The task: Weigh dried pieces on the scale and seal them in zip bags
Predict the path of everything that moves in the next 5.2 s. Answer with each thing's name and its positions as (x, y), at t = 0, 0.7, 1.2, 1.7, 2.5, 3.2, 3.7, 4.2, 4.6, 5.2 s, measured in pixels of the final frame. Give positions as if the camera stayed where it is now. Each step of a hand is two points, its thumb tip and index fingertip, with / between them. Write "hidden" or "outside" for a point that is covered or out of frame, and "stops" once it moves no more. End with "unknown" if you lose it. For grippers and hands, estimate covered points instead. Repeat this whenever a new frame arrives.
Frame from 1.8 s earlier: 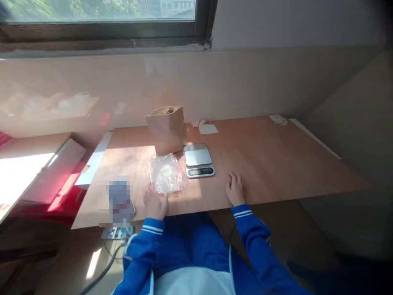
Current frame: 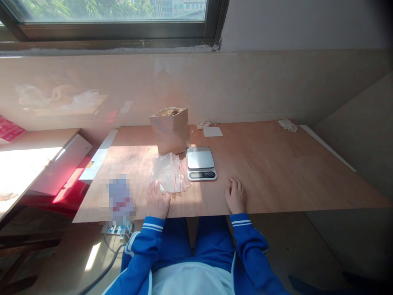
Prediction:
handful of brown dried pieces: hidden hidden hidden hidden hidden hidden hidden hidden (179, 116) (179, 104)
left hand: (165, 192)/(160, 181) (162, 191)/(158, 181) (219, 195)/(225, 184) (209, 181)/(216, 177) (174, 116)/(176, 106) (171, 117)/(171, 120) unknown
right hand: (229, 186)/(227, 178) (210, 182)/(205, 175) unknown

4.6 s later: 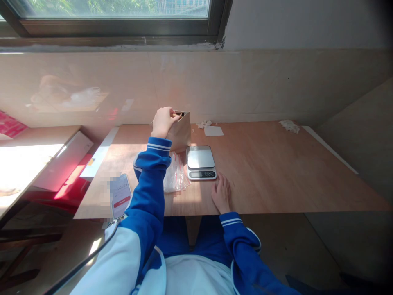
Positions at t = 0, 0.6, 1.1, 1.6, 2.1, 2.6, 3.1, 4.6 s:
handful of brown dried pieces: (180, 115) (180, 103) (203, 147) (201, 152) stops
left hand: (178, 117)/(177, 116) (182, 107)/(179, 102) (203, 149)/(202, 145) (199, 157)/(198, 150) (174, 117)/(174, 110) (175, 125)/(175, 129) (183, 139)/(179, 139) (206, 161)/(205, 162)

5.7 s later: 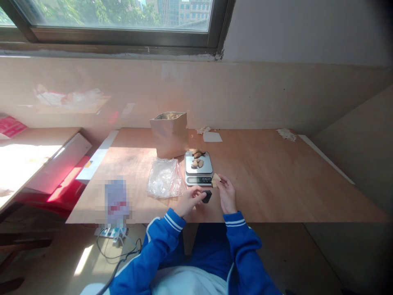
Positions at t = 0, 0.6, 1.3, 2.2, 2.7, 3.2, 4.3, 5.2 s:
brown paper bag: (170, 135) (170, 135) (170, 135) (170, 135) (178, 138) (181, 142) (182, 140) (170, 135)
dark dried piece: (207, 197) (205, 204) (206, 192) (225, 179) stops
pale dried slice: (216, 179) (208, 167) (206, 185) (232, 178) stops
left hand: (207, 194)/(205, 193) (206, 202)/(203, 202) (204, 190)/(204, 188) (166, 116)/(166, 113) (175, 128)/(174, 130) (183, 141)/(181, 141) (179, 137)/(177, 135) (208, 165)/(205, 170)
right hand: (216, 180)/(219, 175) (206, 163)/(209, 162) (207, 183)/(209, 179) (227, 174)/(230, 173) stops

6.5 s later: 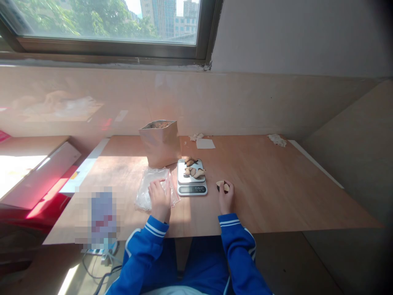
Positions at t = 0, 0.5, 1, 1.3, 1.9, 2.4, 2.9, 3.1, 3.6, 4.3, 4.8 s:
clear zip bag with red seal: (155, 180) (156, 182) (145, 175) (170, 177) (172, 179) (166, 179) (169, 182) (169, 184) stops
handful of brown dried pieces: (190, 166) (190, 166) (190, 166) (190, 166) (190, 166) (190, 166) (190, 166) (190, 166) (190, 166) (190, 168) (182, 173)
pale dark-edged dried pieces: (199, 174) (199, 174) (199, 174) (199, 174) (199, 174) (199, 173) (181, 176) (176, 188) (172, 188) stops
left hand: (167, 186)/(167, 181) (161, 189)/(161, 186) (153, 182)/(151, 184) (179, 190)/(179, 188) (165, 175)/(160, 183) (162, 172)/(157, 180) (166, 174)/(162, 182) (167, 175)/(163, 183) stops
right hand: (222, 182)/(223, 181) (224, 184)/(224, 181) (218, 187)/(218, 182) (179, 193)/(178, 194) (204, 176)/(203, 172) (202, 176)/(203, 171) (182, 179)/(188, 180) (176, 185)/(182, 186) (191, 178)/(187, 169) (195, 178)/(192, 174) (185, 177)/(184, 172)

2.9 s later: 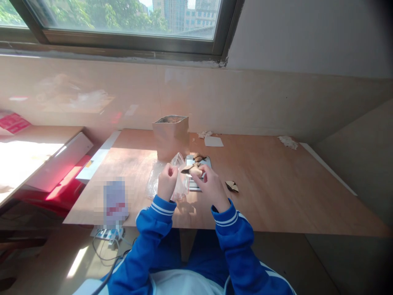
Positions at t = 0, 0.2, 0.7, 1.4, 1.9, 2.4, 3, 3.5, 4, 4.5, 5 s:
clear zip bag with red seal: (179, 175) (180, 178) (181, 179) (181, 179) (181, 179) (178, 182) (179, 183) (181, 181) (181, 183) (188, 186) (189, 202)
handful of brown dried pieces: (199, 161) (199, 161) (199, 161) (199, 164) (194, 167) (198, 160) (198, 163) (189, 171) (186, 179) (192, 181) (189, 190)
pale dark-edged dried pieces: (192, 170) (185, 182) (182, 181) (181, 181) (181, 182) (180, 187) (180, 188) (182, 186) (182, 187) (193, 184) (190, 195)
left hand: (176, 168)/(173, 175) (177, 169)/(173, 176) (176, 170)/(173, 178) (176, 169)/(173, 177) (175, 169)/(173, 178) (173, 170)/(172, 179) (174, 170)/(173, 179) (175, 170)/(174, 179) (173, 169)/(173, 177) (170, 172)/(169, 172) (179, 185)/(183, 183)
right hand: (193, 173)/(198, 175) (186, 179)/(192, 180) (199, 174)/(195, 165) (203, 174)/(201, 170) (195, 172)/(195, 167) (198, 162)/(194, 157) (197, 162)/(195, 158) (185, 175)/(184, 171) (186, 183)/(191, 166) (208, 173)/(199, 173) (201, 185)/(194, 177)

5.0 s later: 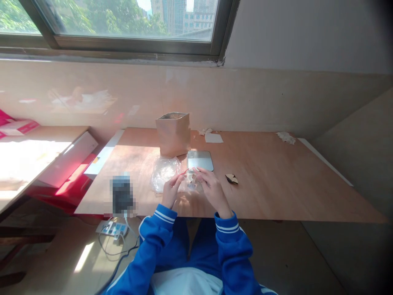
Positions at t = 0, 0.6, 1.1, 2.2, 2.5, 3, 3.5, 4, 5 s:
handful of brown dried pieces: (192, 179) (195, 183) (194, 184) (196, 185) (195, 185) (196, 186) (194, 186) (195, 181) (194, 176)
pale dark-edged dried pieces: (192, 185) (197, 187) (197, 192) (199, 193) (200, 193) (200, 194) (198, 194) (199, 187) (197, 181)
left hand: (182, 176)/(185, 175) (180, 170)/(183, 172) (182, 173)/(184, 173) (185, 175)/(184, 176) (186, 175)/(184, 176) (187, 176)/(186, 176) (188, 176)/(186, 176) (192, 172)/(194, 171) (190, 165)/(189, 166)
right hand: (203, 175)/(196, 168) (216, 173)/(209, 170) (215, 176)/(210, 174) (213, 176)/(211, 176) (212, 177)/(211, 176) (213, 177)/(211, 176) (210, 177)/(208, 177) (196, 173)/(195, 176) (200, 168)/(199, 172)

